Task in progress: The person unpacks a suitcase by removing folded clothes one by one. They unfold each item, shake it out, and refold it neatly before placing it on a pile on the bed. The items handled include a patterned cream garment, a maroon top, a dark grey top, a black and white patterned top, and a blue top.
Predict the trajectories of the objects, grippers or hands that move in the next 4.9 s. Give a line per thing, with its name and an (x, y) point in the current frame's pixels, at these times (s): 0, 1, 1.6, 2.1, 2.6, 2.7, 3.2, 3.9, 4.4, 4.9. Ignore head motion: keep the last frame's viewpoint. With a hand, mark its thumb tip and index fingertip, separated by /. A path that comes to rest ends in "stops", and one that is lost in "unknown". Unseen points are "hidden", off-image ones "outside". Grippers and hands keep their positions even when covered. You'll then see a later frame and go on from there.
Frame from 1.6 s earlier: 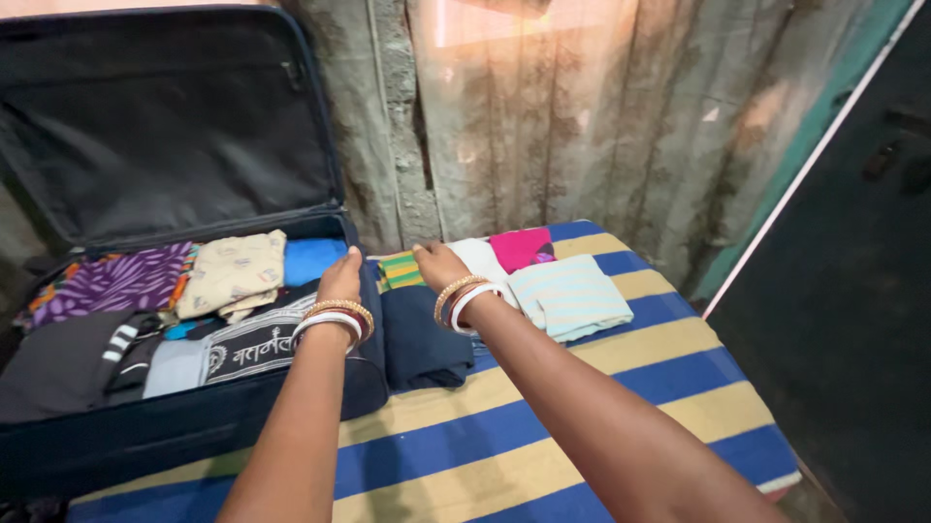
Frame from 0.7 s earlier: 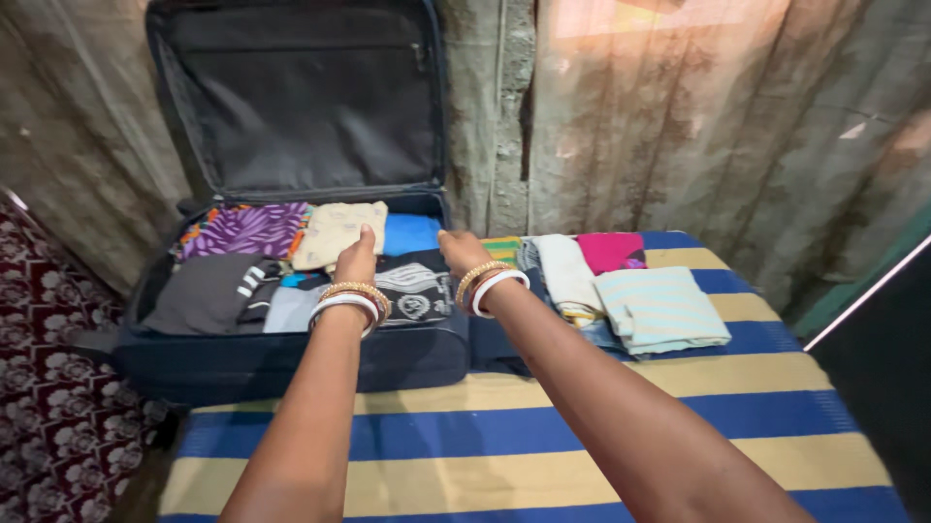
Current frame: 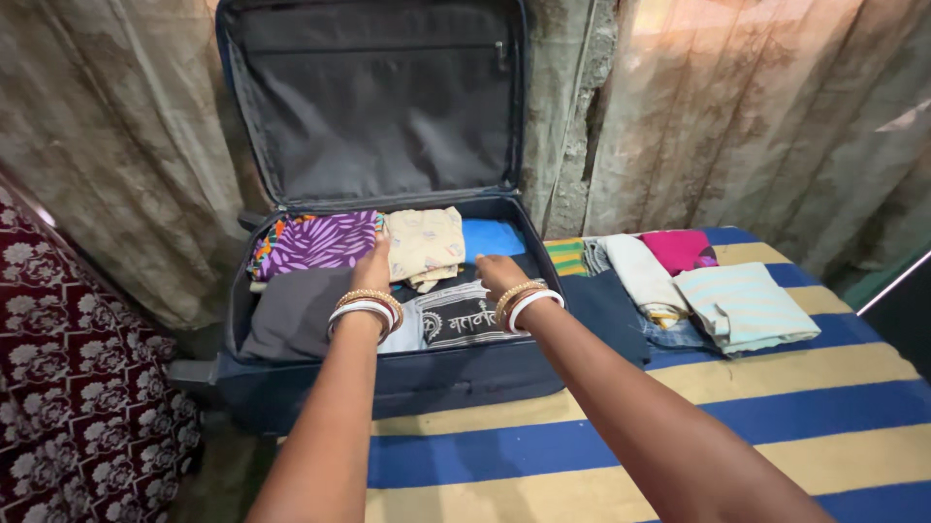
cream patterned pants: (423, 244) (422, 243) (428, 234) (420, 226) (443, 241) (443, 242) (458, 253) (588, 293) (630, 314) (649, 323)
left hand: (381, 235)/(391, 249) (408, 280)/(385, 281) (424, 254)/(412, 253) (440, 239)/(415, 229) (407, 230)/(402, 229) (403, 228)/(396, 225) (430, 213)/(431, 207) (589, 197)/(592, 199) (649, 205)/(649, 207) (665, 189)/(643, 188)
right hand: (479, 256)/(474, 273) (442, 280)/(460, 244) (440, 270)/(439, 239) (441, 241)/(450, 230) (467, 214)/(458, 213) (474, 212)/(465, 213) (450, 233)/(469, 210) (606, 224)/(594, 228) (648, 226)/(623, 229) (662, 215)/(652, 212)

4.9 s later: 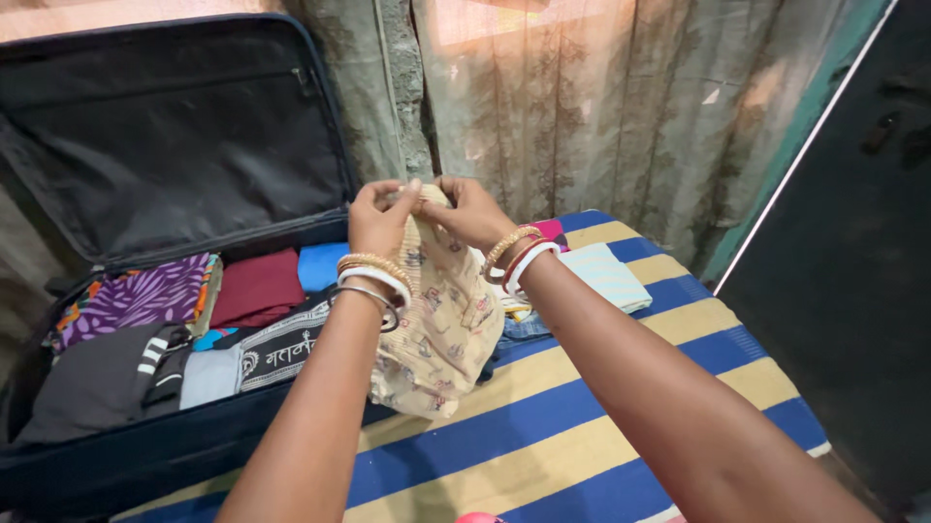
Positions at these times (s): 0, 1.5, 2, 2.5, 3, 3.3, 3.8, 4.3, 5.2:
cream patterned pants: (439, 312) (454, 277) (458, 317) (460, 327) (456, 337) (451, 333) (436, 318) (422, 316) (421, 269)
left hand: (415, 182)/(404, 184) (369, 271)/(356, 263) (372, 182)/(379, 199) (419, 198)/(430, 206) (401, 206)/(415, 206) (386, 187)/(404, 201) (414, 183)/(399, 172) (393, 154)/(376, 145) (347, 120)/(327, 117)
right hand: (417, 207)/(419, 205) (496, 128)/(492, 132) (511, 154)/(519, 153) (426, 179)/(419, 179) (410, 231)/(422, 176) (431, 201)/(425, 180) (430, 169)/(418, 173) (399, 221)/(425, 200) (455, 258)/(454, 235)

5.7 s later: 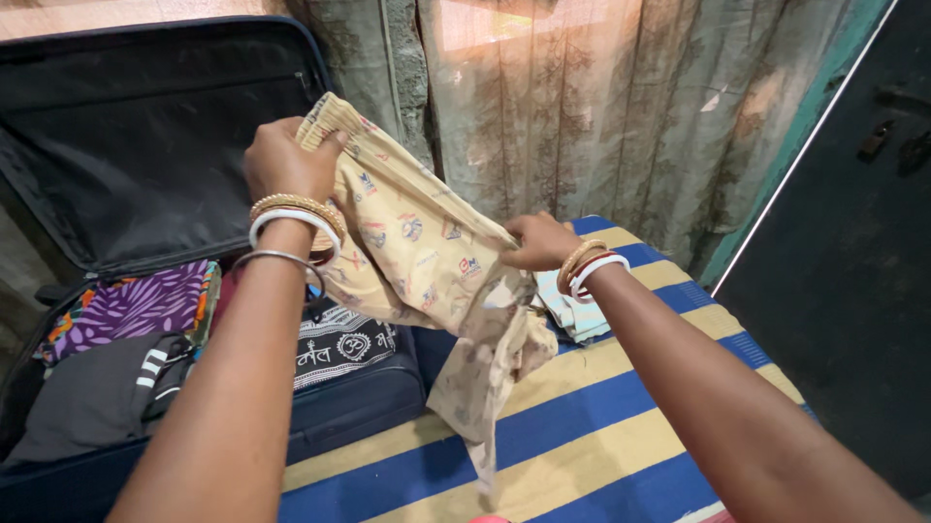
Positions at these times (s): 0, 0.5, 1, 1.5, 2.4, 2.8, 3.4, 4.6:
cream patterned pants: (436, 269) (432, 288) (445, 297) (445, 285) (451, 285) (453, 298) (427, 285) (439, 280)
left hand: (342, 134)/(323, 130) (339, 122)/(319, 113) (434, 162)/(391, 142) (353, 196)/(338, 184) (384, 141)/(384, 152) (414, 138)/(417, 150) (369, 142)/(363, 134) (358, 127)/(395, 133)
right hand: (510, 260)/(505, 241) (488, 307)/(491, 276) (426, 178)/(421, 165) (467, 149)/(462, 135) (463, 149)/(458, 131) (443, 164)/(444, 132) (418, 192)/(447, 177) (460, 243)/(457, 216)

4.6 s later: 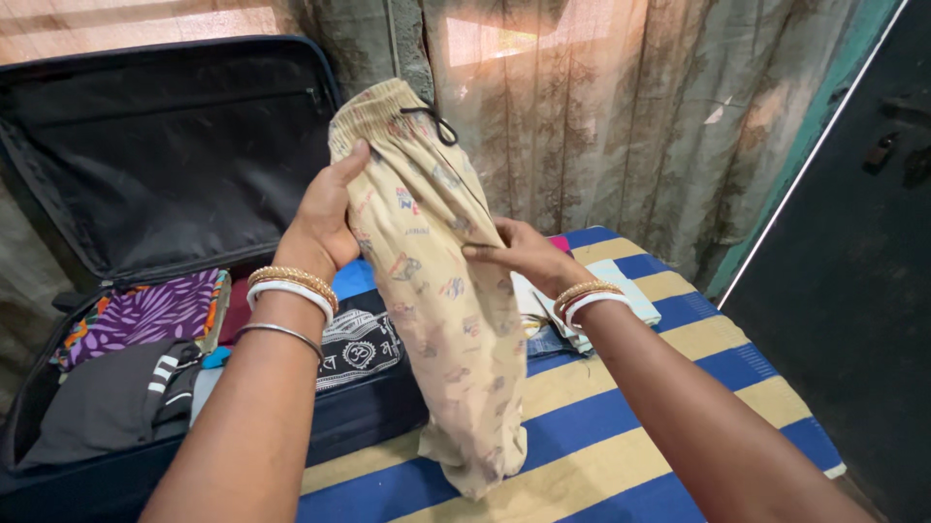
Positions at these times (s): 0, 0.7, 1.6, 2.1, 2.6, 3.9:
cream patterned pants: (444, 291) (474, 332) (453, 335) (484, 294) (460, 286) (469, 285)
left hand: (367, 143)/(402, 148) (381, 194)/(433, 232) (406, 212)/(419, 222) (449, 246)/(451, 239) (394, 212)/(417, 217) (446, 258)/(439, 244)
right hand: (465, 255)/(462, 228) (497, 178)/(455, 206) (439, 267)/(439, 234) (456, 226)/(449, 203) (473, 222)/(462, 226) (473, 185)/(455, 214)

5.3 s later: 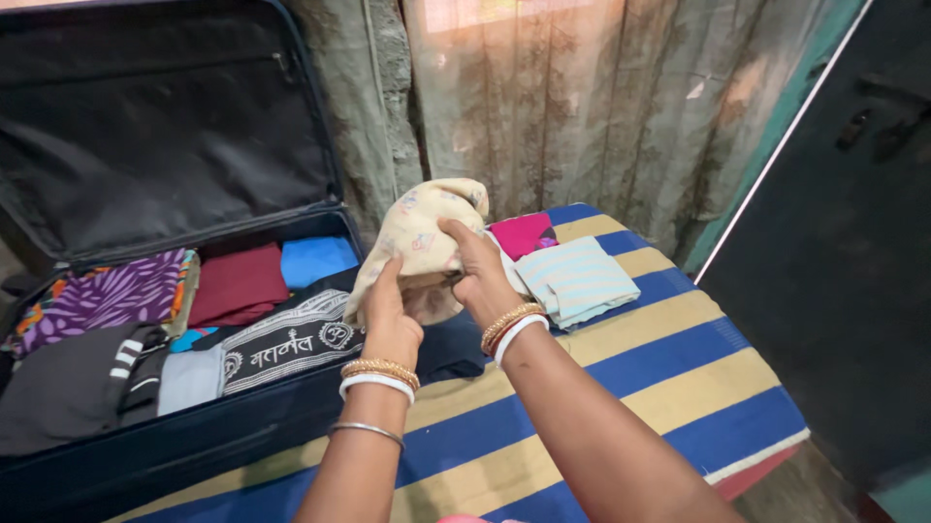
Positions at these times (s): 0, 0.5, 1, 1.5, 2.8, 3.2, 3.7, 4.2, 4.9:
cream patterned pants: (425, 247) (433, 231) (412, 285) (427, 291) (421, 282) (412, 280) (439, 287) (445, 260) (435, 277)
left hand: (396, 254)/(398, 255) (451, 279)/(384, 219) (389, 275)/(379, 258) (394, 281)/(393, 270) (389, 238)/(396, 235) (378, 226)/(380, 231) (417, 255)/(423, 244) (408, 247)/(409, 231) (401, 243)/(406, 229)
right hand: (439, 220)/(439, 211) (438, 211)/(429, 200) (437, 181)/(439, 199) (470, 184)/(479, 187) (446, 210)/(421, 224) (439, 209)/(443, 227) (480, 199)/(468, 217) (404, 256)/(405, 208) (457, 256)/(446, 274)

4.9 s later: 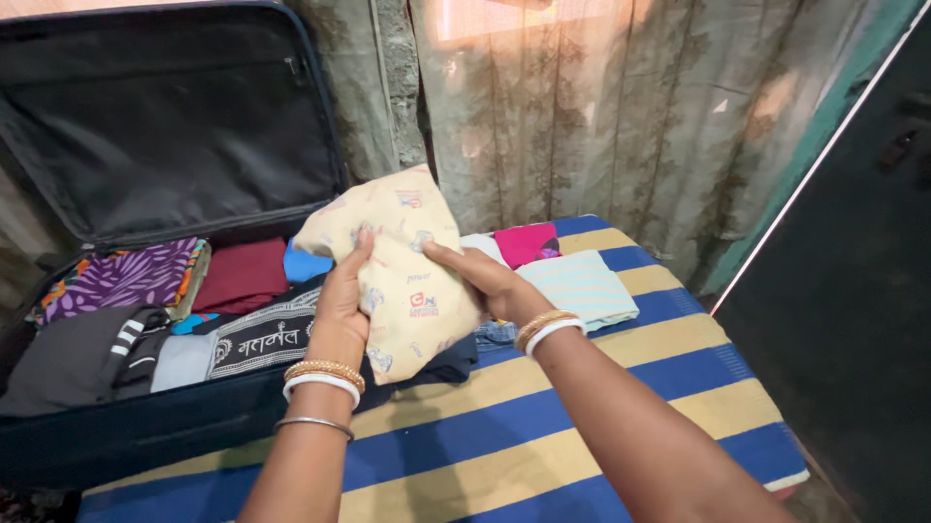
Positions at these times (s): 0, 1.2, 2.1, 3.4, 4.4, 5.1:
cream patterned pants: (404, 269) (582, 229) (578, 233) (589, 238) (582, 245) (582, 245)
left hand: (370, 233)/(381, 221) (562, 221)/(549, 211) (565, 244)/(551, 242) (568, 248)/(545, 239) (495, 243)/(502, 269) (378, 234)/(405, 253)
right hand: (425, 249)/(419, 266) (599, 230)/(591, 231) (589, 234)/(593, 227) (562, 258)/(559, 229) (545, 245)/(545, 251) (463, 229)/(456, 241)

